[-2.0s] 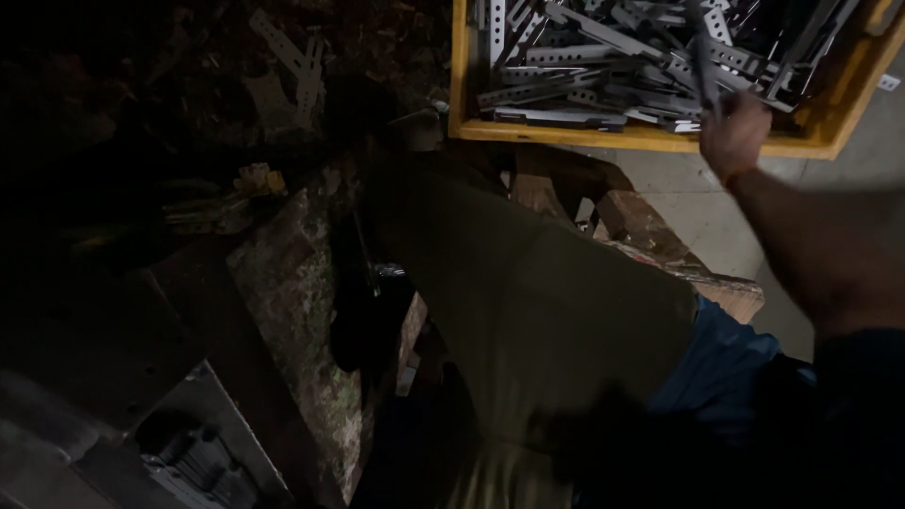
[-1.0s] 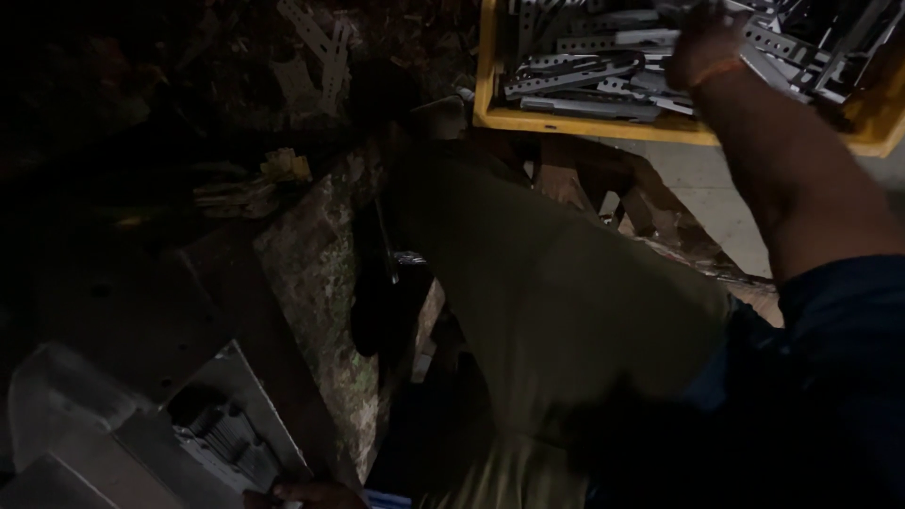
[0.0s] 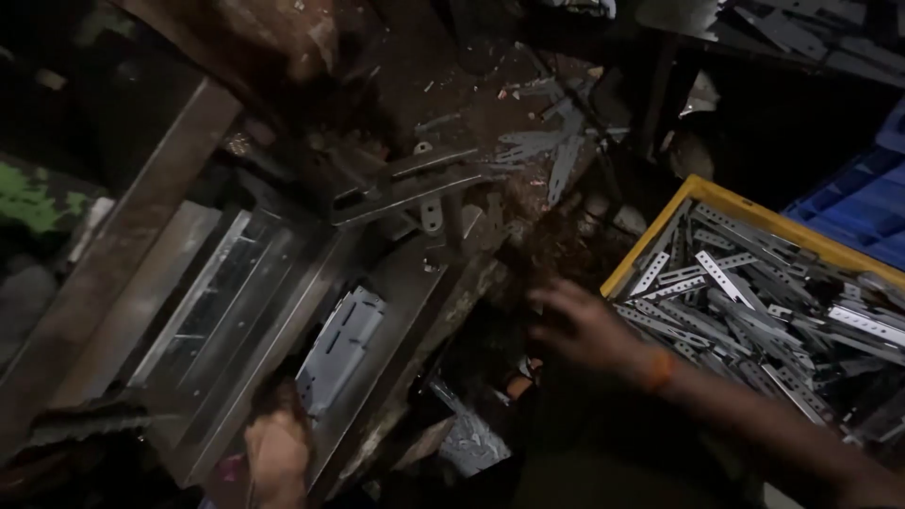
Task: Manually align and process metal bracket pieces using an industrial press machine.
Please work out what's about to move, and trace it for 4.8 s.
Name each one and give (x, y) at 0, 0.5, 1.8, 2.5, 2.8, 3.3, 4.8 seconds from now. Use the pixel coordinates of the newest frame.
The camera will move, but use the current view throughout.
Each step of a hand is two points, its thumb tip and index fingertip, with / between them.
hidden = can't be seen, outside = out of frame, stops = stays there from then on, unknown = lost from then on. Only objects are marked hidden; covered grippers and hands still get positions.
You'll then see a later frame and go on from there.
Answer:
perforated metal bracket: (334, 351) (305, 351) (228, 302) (228, 302) (228, 302) (305, 341) (279, 348)
perforated metal bracket: hidden hidden (342, 338) (332, 337) (309, 353) (275, 334) (214, 297)
left hand: (300, 409)/(293, 391) (298, 415)/(297, 403) (321, 372)/(295, 350) (297, 402)/(302, 386) (314, 398)/(316, 366) (286, 410)/(265, 376) (322, 398)/(321, 366)
right hand: (538, 337)/(529, 295) (523, 369)/(513, 344) (521, 375)/(509, 349) (466, 344)/(452, 314) (320, 336)/(304, 308) (352, 335)/(341, 302) (289, 314)/(245, 307)

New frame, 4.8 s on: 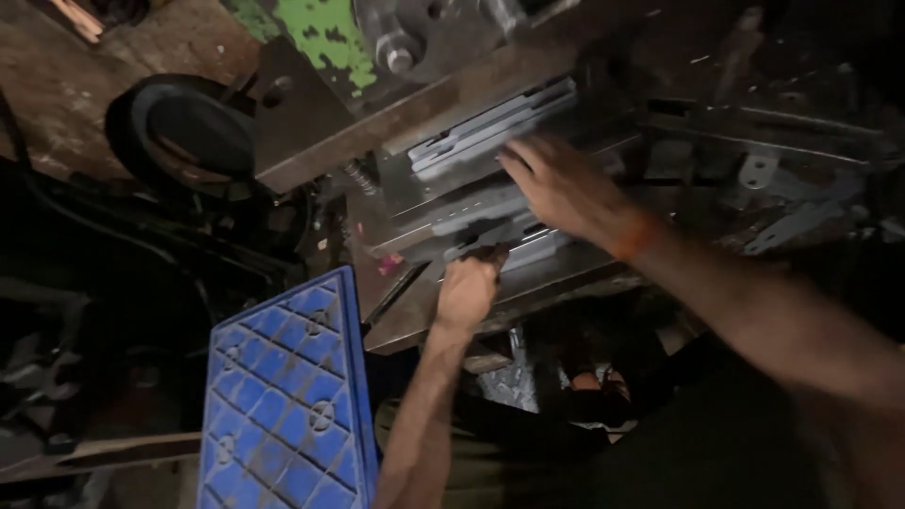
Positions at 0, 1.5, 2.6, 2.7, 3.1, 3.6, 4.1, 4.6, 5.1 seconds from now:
perforated metal bracket: (495, 209) (719, 308) (660, 244) (783, 249) (742, 334) (694, 327) (604, 271) (504, 210) outside
perforated metal bracket: (492, 130) (744, 320) (660, 244) (760, 249) (731, 332) (696, 327) (603, 272) (502, 210) outside
perforated metal bracket: (506, 240) (464, 146) (594, 229) (695, 248) (689, 319) (670, 321) (599, 282) (514, 211) outside
perforated metal bracket: hidden (501, 235) (495, 206) (492, 147) (486, 138) (486, 138) (486, 138) (491, 182) outside
left hand: (491, 274)/(506, 248) (451, 263)/(457, 250) (459, 247)/(462, 215) (458, 188)/(462, 162) (566, 225)/(567, 220) (682, 413)/(647, 358) (571, 386)/(566, 369) (568, 376)/(564, 356) (579, 410)/(574, 390)
right hand: (535, 186)/(507, 155) (732, 307)/(713, 307) (636, 286)/(639, 243) (690, 310)/(688, 295) (735, 344)/(718, 326) (656, 358)/(657, 330) (628, 264)/(627, 218) (531, 209)/(519, 179) (898, 437)/outside

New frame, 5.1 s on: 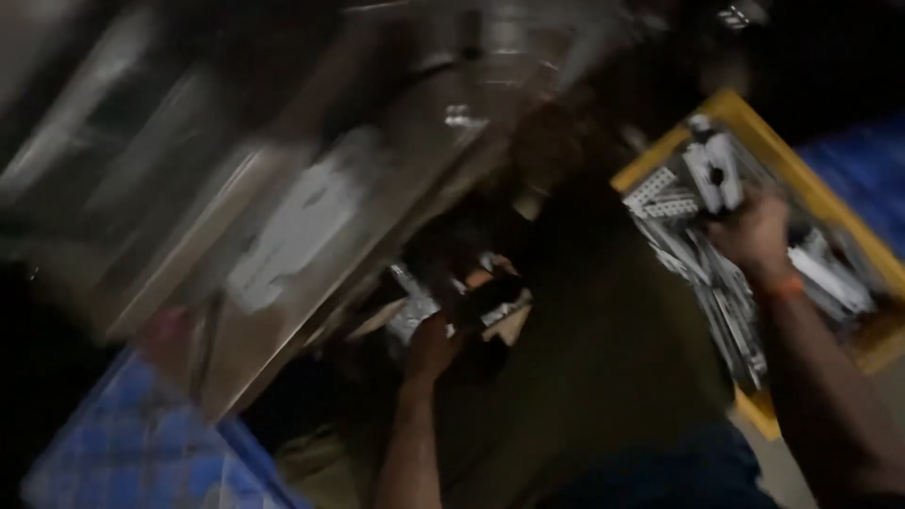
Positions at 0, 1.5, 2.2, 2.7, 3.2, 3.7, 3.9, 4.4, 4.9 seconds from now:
perforated metal bracket: (715, 170) (751, 254) hidden hidden hidden hidden hidden hidden hidden
perforated metal bracket: (715, 170) (751, 254) hidden hidden hidden hidden hidden hidden hidden
perforated metal bracket: (715, 170) (741, 256) hidden hidden hidden hidden hidden hidden hidden
perforated metal bracket: (715, 170) (761, 251) hidden hidden hidden hidden hidden hidden hidden
perforated metal bracket: hidden hidden hidden hidden hidden (315, 201) (315, 214) (191, 90) (174, 92)
left hand: (469, 329)/(458, 312) (444, 360)/(432, 346) (444, 360)/(440, 342) (434, 363)/(427, 347) (435, 367)/(413, 365) (338, 259)/(286, 231) (322, 285)/(305, 246) (188, 147)/(173, 123) (337, 215)/(299, 180)
right hand: (697, 217)/(714, 204) (747, 290)/(749, 278) (742, 309)/(741, 297) (693, 338)/(713, 330) (665, 380)/(692, 346) (691, 243)/(721, 217) (656, 184)/(684, 135) (532, 248)/(517, 205) (533, 250)/(521, 212)

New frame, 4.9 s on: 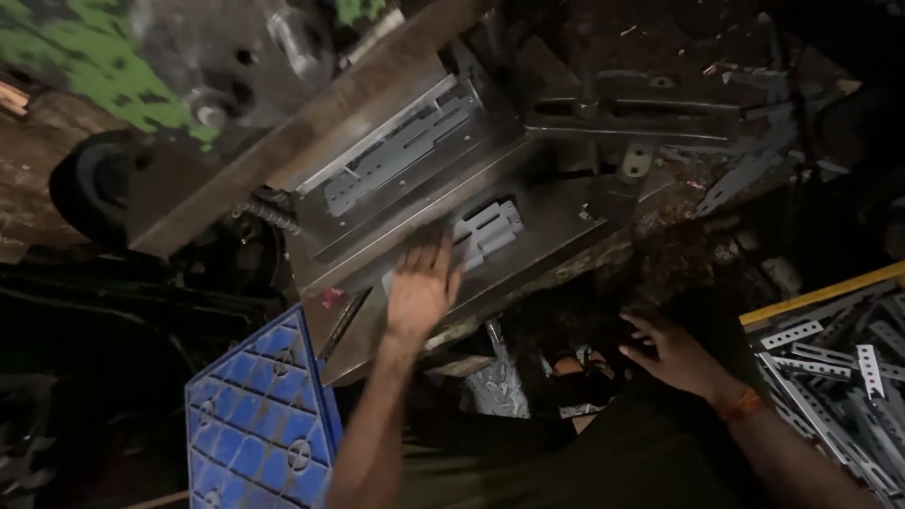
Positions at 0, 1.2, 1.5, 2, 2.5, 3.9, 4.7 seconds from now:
perforated metal bracket: (399, 156) (427, 232) (692, 279) (691, 307) (613, 248) (652, 298) (586, 265)
perforated metal bracket: (460, 243) (423, 259) (402, 154) (399, 156) hidden (684, 295) (599, 264)
perforated metal bracket: hidden hidden hidden (458, 246) (439, 252) (403, 153) hidden
left hand: (465, 261)/(449, 229) (418, 300)/(424, 271) (383, 190)/(382, 158) (456, 276)/(439, 241) (405, 286)/(409, 253) (423, 199)/(411, 170) (446, 273)/(428, 259)
right hand: (624, 351)/(623, 312) (450, 241)/(458, 213) (669, 303)/(682, 265) (672, 298)/(661, 306) (595, 260)/(619, 245) (668, 290)/(647, 293) (590, 270)/(605, 249)

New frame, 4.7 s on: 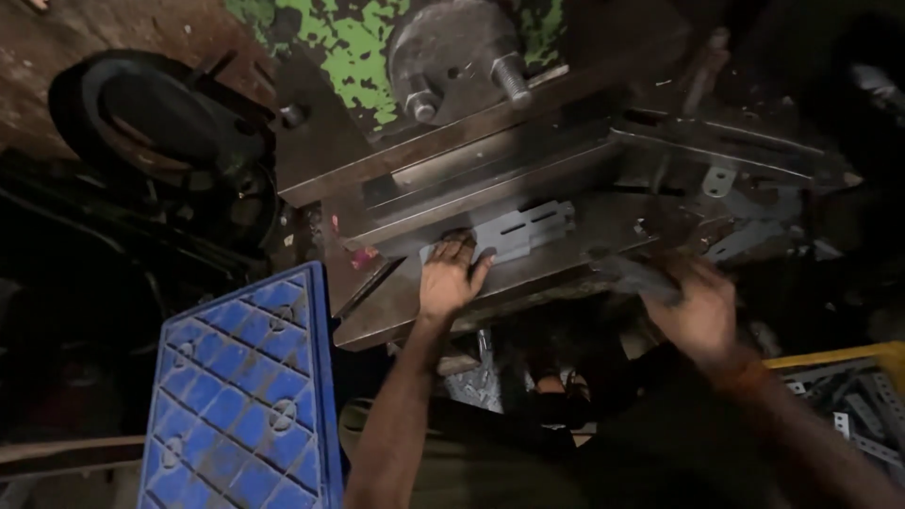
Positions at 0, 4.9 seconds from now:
right hand: (643, 280)/(661, 262) outside

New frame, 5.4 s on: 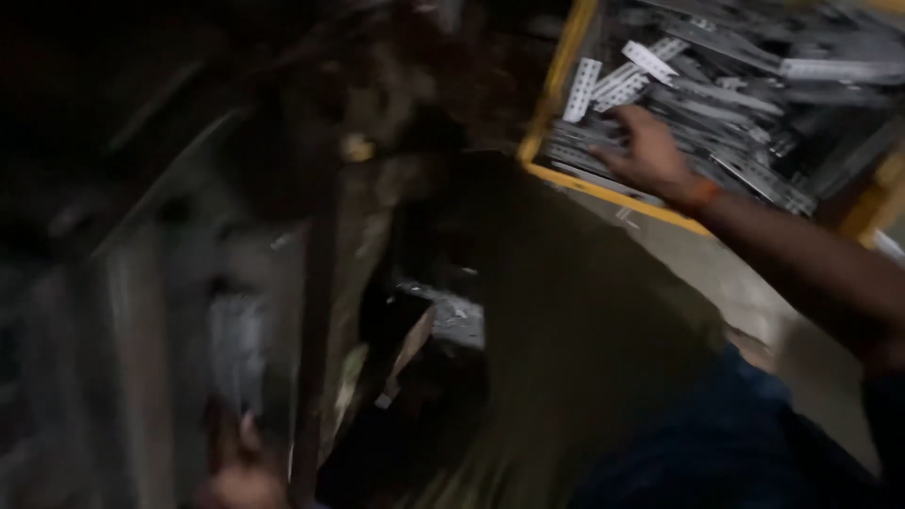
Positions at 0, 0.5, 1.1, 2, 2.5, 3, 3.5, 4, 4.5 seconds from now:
perforated metal bracket: (238, 353) (233, 351) (52, 339) (25, 380) (7, 408) (366, 192) (471, 169) (380, 124) (168, 383)
perforated metal bracket: hidden hidden (224, 377) (227, 355) (226, 373) (64, 394) (56, 360) stops
perforated metal bracket: hidden hidden hidden hidden hidden (248, 330) (248, 330) (238, 338) (234, 369)
left hand: (249, 425)/(233, 432) (236, 420)/(242, 408) (75, 423)/(67, 400) (239, 412)/(214, 394) (267, 410)/(241, 387) (102, 448)/(55, 435) (191, 386)/(158, 379) (228, 412)/(221, 394) (261, 410)/(236, 384)
right hand: (592, 152)/(603, 113) (424, 280)/(414, 249) (442, 253)/(433, 220) (378, 273)/(359, 242) (62, 451)/outside (361, 239)/(349, 215) (455, 169)/(445, 182) (378, 194)/(386, 187) (127, 394)/(75, 412)

